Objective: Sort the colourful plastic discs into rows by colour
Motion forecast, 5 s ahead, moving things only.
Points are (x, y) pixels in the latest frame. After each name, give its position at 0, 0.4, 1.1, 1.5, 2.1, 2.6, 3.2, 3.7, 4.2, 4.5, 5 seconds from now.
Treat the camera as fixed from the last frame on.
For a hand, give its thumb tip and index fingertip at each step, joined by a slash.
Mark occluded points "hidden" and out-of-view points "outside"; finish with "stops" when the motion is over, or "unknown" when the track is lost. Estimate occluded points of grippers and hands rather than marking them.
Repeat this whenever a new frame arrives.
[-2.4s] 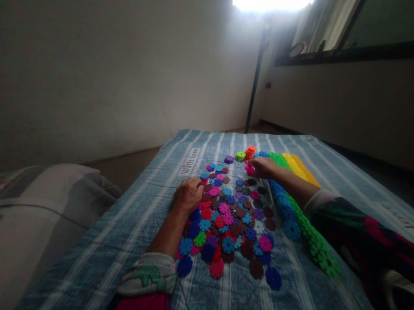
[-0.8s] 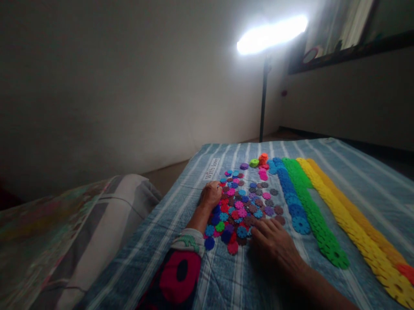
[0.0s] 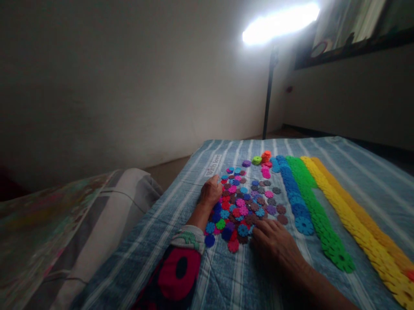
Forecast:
left hand: (218, 183)/(220, 177) (221, 184)/(223, 177) (231, 188)/(232, 186) (234, 189)/(233, 191) (228, 187)/(229, 189) (226, 185)/(228, 187) (226, 184)/(229, 186) stops
right hand: (255, 234)/(254, 239) (255, 236)/(252, 240) (255, 236)/(253, 240) (255, 236)/(252, 240) (256, 237)/(252, 241) (257, 238)/(253, 242) (256, 238)/(253, 242) (251, 218)/(247, 219) (246, 207)/(239, 210) (247, 206)/(244, 213) (258, 210)/(254, 216)

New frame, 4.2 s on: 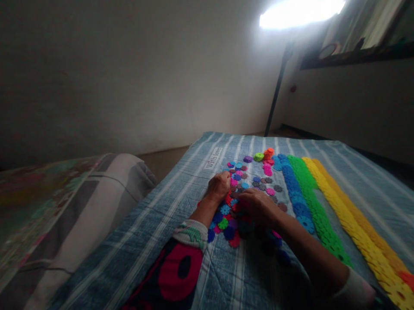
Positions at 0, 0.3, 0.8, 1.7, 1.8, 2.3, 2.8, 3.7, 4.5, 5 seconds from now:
pink plastic flower disc: (245, 205) (245, 205) (245, 205) (245, 205) (245, 205) (252, 238) (250, 245) (251, 252) stops
right hand: (247, 203)/(239, 206) (248, 202)/(245, 208) (260, 207)/(255, 212) (265, 229)/(255, 228) (264, 230)/(258, 230) (256, 240)/(255, 243) (258, 245)/(253, 248) (260, 251)/(257, 258) (257, 251)/(250, 253) (256, 252)/(249, 251)

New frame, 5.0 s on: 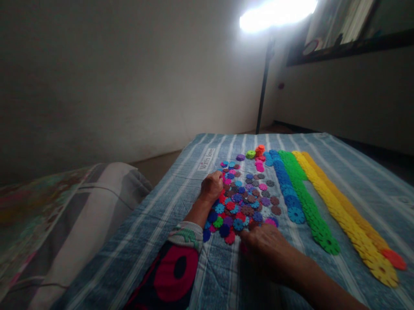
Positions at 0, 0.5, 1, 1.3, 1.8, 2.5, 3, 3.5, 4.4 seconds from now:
pink plastic flower disc: hidden hidden hidden hidden (268, 200) hidden hidden hidden (264, 181)
pink plastic flower disc: (244, 247) hidden hidden hidden (268, 200) hidden hidden hidden (264, 181)
right hand: (250, 247)/(244, 247) (249, 248)/(247, 253) (255, 251)/(246, 252) (255, 252)/(246, 253) (269, 201)/(266, 202) (263, 187)/(261, 186) (262, 189)/(260, 185) (265, 183)/(265, 185) (267, 183)/(268, 186)

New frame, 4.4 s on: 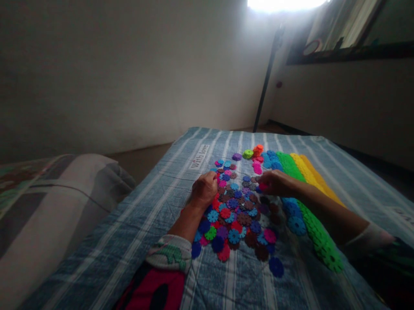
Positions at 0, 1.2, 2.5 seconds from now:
pink plastic flower disc: (263, 186) (267, 189) (257, 168)
pink plastic flower disc: (263, 186) (267, 189) (257, 168)
pink plastic flower disc: (263, 187) (267, 190) (257, 169)
right hand: (266, 188)/(266, 191) (269, 192)/(268, 192) (260, 171)/(257, 170)

